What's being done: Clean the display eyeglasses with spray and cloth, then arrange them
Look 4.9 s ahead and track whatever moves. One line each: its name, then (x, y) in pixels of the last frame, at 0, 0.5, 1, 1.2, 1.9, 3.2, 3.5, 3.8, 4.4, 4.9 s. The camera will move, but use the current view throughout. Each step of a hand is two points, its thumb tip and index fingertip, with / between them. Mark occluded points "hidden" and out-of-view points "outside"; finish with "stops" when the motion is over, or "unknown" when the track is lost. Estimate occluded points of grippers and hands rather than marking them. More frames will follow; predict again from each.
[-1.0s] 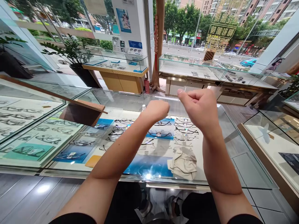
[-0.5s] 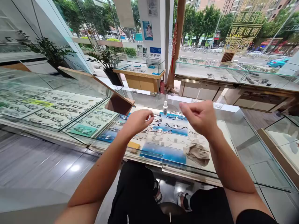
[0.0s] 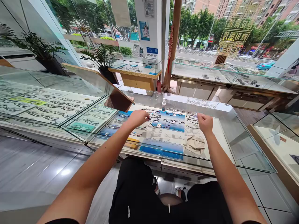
black-framed eyeglasses: (152, 118) (159, 108) (185, 102) (183, 103) (184, 105) stops
left hand: (149, 119)/(149, 119) (157, 112)/(154, 112) (187, 102)/(184, 104) (184, 105)/(181, 106) (185, 105)/(183, 107) stops
right hand: (198, 114)/(205, 122) (200, 111)/(206, 121) (192, 106)/(195, 106) (192, 109)/(196, 108) (191, 109)/(196, 108) (184, 108)/(186, 110) (185, 109)/(187, 111) (185, 109)/(188, 111) (187, 108)/(190, 108) (202, 101)/(201, 101)

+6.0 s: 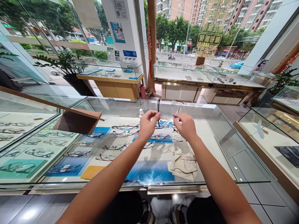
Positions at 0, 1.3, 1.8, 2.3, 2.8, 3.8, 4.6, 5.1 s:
black-framed eyeglasses: (160, 114) (170, 116) (176, 113) (177, 111) (178, 111) (166, 120) (176, 114) (176, 114)
small white spray bottle: (141, 114) (141, 114) (136, 113) (141, 114) (143, 111) (157, 118) (163, 122) (143, 109)
left hand: (161, 113)/(159, 115) (169, 120)/(169, 120) (142, 107)/(141, 106) (146, 116)/(140, 108) (148, 113)/(147, 110) (158, 112)/(160, 117) (169, 122)/(167, 124) (147, 112)/(147, 110)
right hand: (174, 119)/(171, 117) (167, 122)/(166, 120) (171, 118)/(170, 117) (173, 117)/(171, 115) (175, 116)/(171, 117) (167, 122)/(162, 127) (176, 114)/(169, 117) (178, 114)/(171, 115)

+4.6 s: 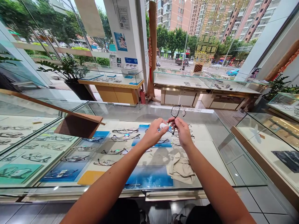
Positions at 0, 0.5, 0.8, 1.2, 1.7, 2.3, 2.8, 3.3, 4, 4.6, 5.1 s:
black-framed eyeglasses: (175, 118) (175, 118) (176, 117) (176, 118) (183, 114) (183, 114) (183, 114) (183, 114) (182, 114) (167, 124) (166, 125)
small white spray bottle: (163, 126) (144, 113) (142, 116) (141, 118) (142, 120) stops
beige cleaning cloth: (181, 168) (181, 168) (181, 168) (181, 168) (181, 168) (180, 166) (179, 164) (183, 170) (172, 136) (159, 119) (164, 119)
left hand: (168, 126)/(166, 128) (147, 117)/(147, 114) (145, 120)/(145, 117) (143, 123)/(142, 117) (174, 137)/(172, 140) (176, 154)/(179, 154) (172, 149)/(174, 153) (180, 165)/(183, 164) (166, 128)/(171, 126) (155, 118)/(155, 119) (161, 118)/(162, 121)
right hand: (175, 119)/(168, 121) (177, 118)/(170, 120) (177, 118)/(171, 119) (177, 118)/(171, 119) (184, 114)/(177, 115) (184, 114)/(178, 115) (184, 114)/(177, 115) (183, 114)/(177, 115) (182, 115)/(177, 116) (168, 124)/(162, 128) (167, 125)/(162, 131)

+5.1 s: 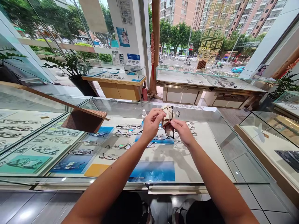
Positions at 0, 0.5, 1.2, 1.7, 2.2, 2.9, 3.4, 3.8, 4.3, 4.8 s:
black-framed eyeglasses: (170, 121) (168, 123) (167, 125) (166, 126) (179, 115) (177, 116) (174, 116) stops
beige cleaning cloth: (167, 115) (168, 116) (168, 118) (165, 119) (172, 128) (169, 128) (169, 128) (170, 128) (170, 127) (167, 126)
left hand: (164, 114)/(166, 118) (171, 118)/(167, 114) (165, 111)/(166, 121) (162, 110)/(165, 121) (173, 119)/(176, 126) (173, 119)/(173, 126) (173, 120)/(174, 119) (177, 125)/(175, 118) (175, 121)/(175, 120) (173, 119)/(172, 118)
right hand: (170, 121)/(165, 127) (170, 122)/(163, 128) (168, 123)/(163, 129) (166, 125)/(162, 131) (182, 114)/(175, 116) (176, 117)/(169, 118) (174, 118)/(167, 118) (175, 117)/(169, 118) (176, 117)/(170, 118) (173, 120)/(167, 116)

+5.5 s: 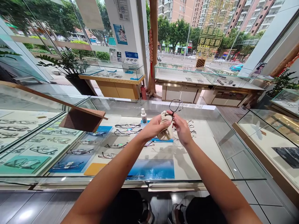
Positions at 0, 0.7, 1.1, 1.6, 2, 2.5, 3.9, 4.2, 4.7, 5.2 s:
black-framed eyeglasses: (174, 113) (176, 114) (180, 113) (179, 115) (197, 109) (191, 106) (174, 124) (175, 124) (168, 90) (172, 72)
beige cleaning cloth: (165, 126) (169, 126) (164, 118) (173, 120) (180, 139) (185, 161) stops
left hand: (173, 121)/(173, 119) (170, 115)/(172, 120) (165, 115)/(164, 111) (175, 123)/(178, 123) (181, 132)/(180, 135) (186, 141)/(184, 145) (171, 126)/(170, 110) (171, 125)/(169, 110) (164, 95)/(143, 78) (168, 76)/(140, 60)
right hand: (174, 118)/(167, 113) (175, 115)/(169, 118) (179, 114)/(175, 118) (178, 117)/(174, 121) (195, 109)/(189, 112) (193, 109)/(186, 109) (177, 122)/(174, 131) (181, 117)/(175, 123) (181, 104)/(194, 87) (184, 85)/(199, 73)

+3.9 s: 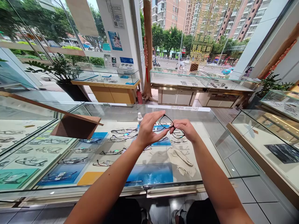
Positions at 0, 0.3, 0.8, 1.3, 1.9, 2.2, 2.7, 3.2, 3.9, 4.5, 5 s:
black-framed eyeglasses: (171, 127) (171, 126) (164, 95) (167, 79) (172, 82) (173, 83) (171, 81) (166, 81) (170, 82) (169, 81) (167, 79)
left hand: (167, 128)/(166, 113) (168, 128)/(165, 113) (160, 99)/(140, 84) (163, 83)/(136, 69) (165, 85)/(148, 74) (165, 87)/(150, 74) (166, 88)/(147, 74) (166, 87)/(139, 70) (166, 88)/(147, 75) (166, 87)/(145, 72) (167, 86)/(140, 67)
right hand: (174, 125)/(171, 133) (177, 119)/(171, 126) (176, 107)/(187, 92) (177, 90)/(190, 79) (179, 89)/(196, 80) (179, 90)/(196, 80) (179, 91)/(193, 81) (178, 91)/(186, 83) (179, 90)/(192, 80) (179, 90)/(193, 77) (178, 90)/(191, 74)

